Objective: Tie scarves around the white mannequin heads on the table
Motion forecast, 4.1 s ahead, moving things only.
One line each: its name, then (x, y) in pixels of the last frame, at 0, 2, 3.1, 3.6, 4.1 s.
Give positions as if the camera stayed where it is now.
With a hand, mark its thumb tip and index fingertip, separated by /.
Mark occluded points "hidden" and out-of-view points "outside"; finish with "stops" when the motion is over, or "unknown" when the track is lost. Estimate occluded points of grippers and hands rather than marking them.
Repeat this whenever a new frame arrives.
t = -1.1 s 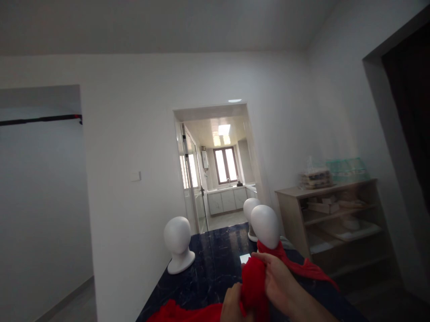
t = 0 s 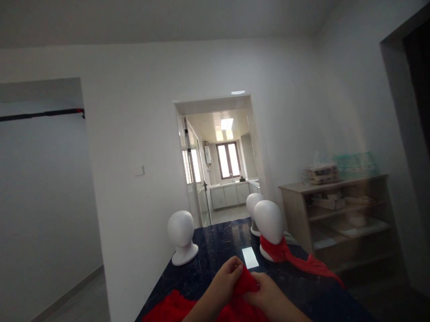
red scarf: (242, 293) hidden hidden hidden (253, 289)
white mannequin head: (181, 235) (182, 234) (230, 256) stops
left hand: (246, 267)/(241, 271) (190, 246)/(180, 242) (237, 282)/(225, 257) (226, 304)/(217, 276) (254, 309)/(247, 278)

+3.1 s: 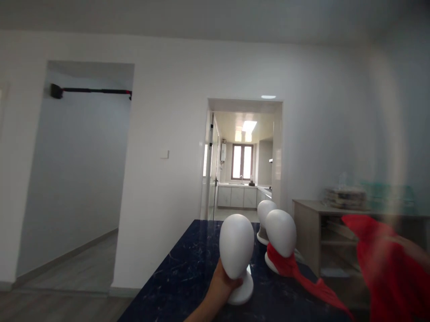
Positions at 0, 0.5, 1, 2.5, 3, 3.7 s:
red scarf: hidden hidden (259, 292) (223, 300) (236, 298) (242, 283)
left hand: (240, 281)/(231, 254) (225, 299)/(220, 270) (259, 311)/(253, 280) (226, 283)/(224, 275) (230, 286)/(231, 279) (255, 249)/(247, 263)

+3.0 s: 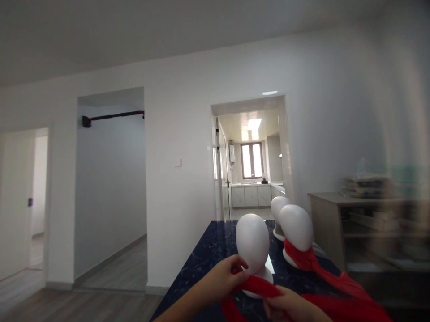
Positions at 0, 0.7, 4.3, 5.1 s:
red scarf: (255, 287) (258, 271) (253, 280) (254, 282)
left hand: (249, 276)/(249, 270) (266, 240)/(260, 253) (264, 283)/(263, 277) (242, 274)/(243, 270)
right hand: (265, 302)/(268, 311) (254, 313)/(246, 299) (260, 288)/(257, 286) (274, 285)/(271, 287)

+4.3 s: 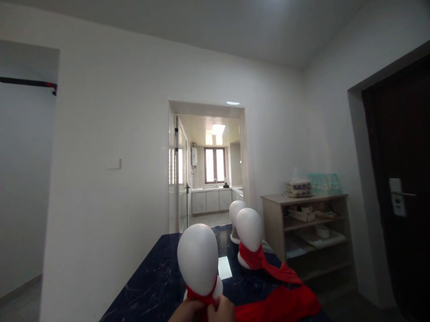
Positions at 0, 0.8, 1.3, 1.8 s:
left hand: (216, 300)/(216, 292) (193, 297)/(194, 291) (176, 298)/(177, 291) unknown
right hand: (213, 306)/(210, 305) (227, 298)/(224, 301) (229, 297)/(226, 301) (226, 301)/(224, 304)

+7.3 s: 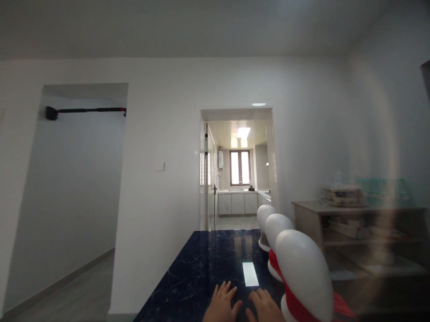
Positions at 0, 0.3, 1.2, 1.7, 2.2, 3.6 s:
left hand: (238, 300)/(236, 285) (240, 309)/(241, 293) stops

